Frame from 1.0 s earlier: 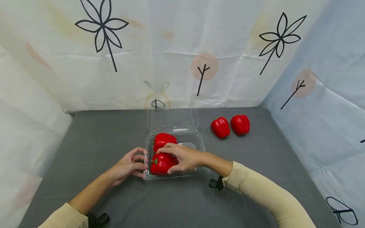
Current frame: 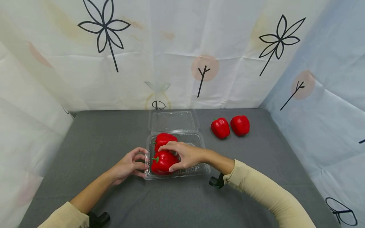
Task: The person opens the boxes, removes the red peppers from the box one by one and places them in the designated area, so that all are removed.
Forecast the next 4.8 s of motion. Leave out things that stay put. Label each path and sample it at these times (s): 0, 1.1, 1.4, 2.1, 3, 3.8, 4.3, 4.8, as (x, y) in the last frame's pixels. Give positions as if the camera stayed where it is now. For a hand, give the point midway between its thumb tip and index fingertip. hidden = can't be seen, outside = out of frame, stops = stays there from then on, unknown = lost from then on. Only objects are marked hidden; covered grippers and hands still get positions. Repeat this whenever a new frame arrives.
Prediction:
red bell pepper: (165, 162) (168, 162) (174, 160) (201, 142) (240, 131) (248, 143) stops
right hand: (163, 161) (168, 159) (175, 157) (205, 140) (244, 129) (252, 139) (251, 141) (249, 140)

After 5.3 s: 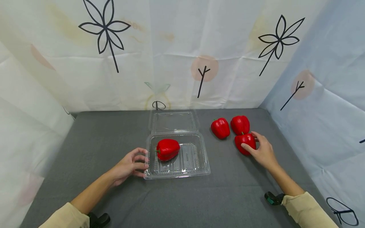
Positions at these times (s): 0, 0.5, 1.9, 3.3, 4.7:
red bell pepper: (168, 149) (168, 149) (168, 149) (171, 151) (210, 135)
right hand: (248, 139) (234, 129) (169, 146) (168, 149) (211, 133)

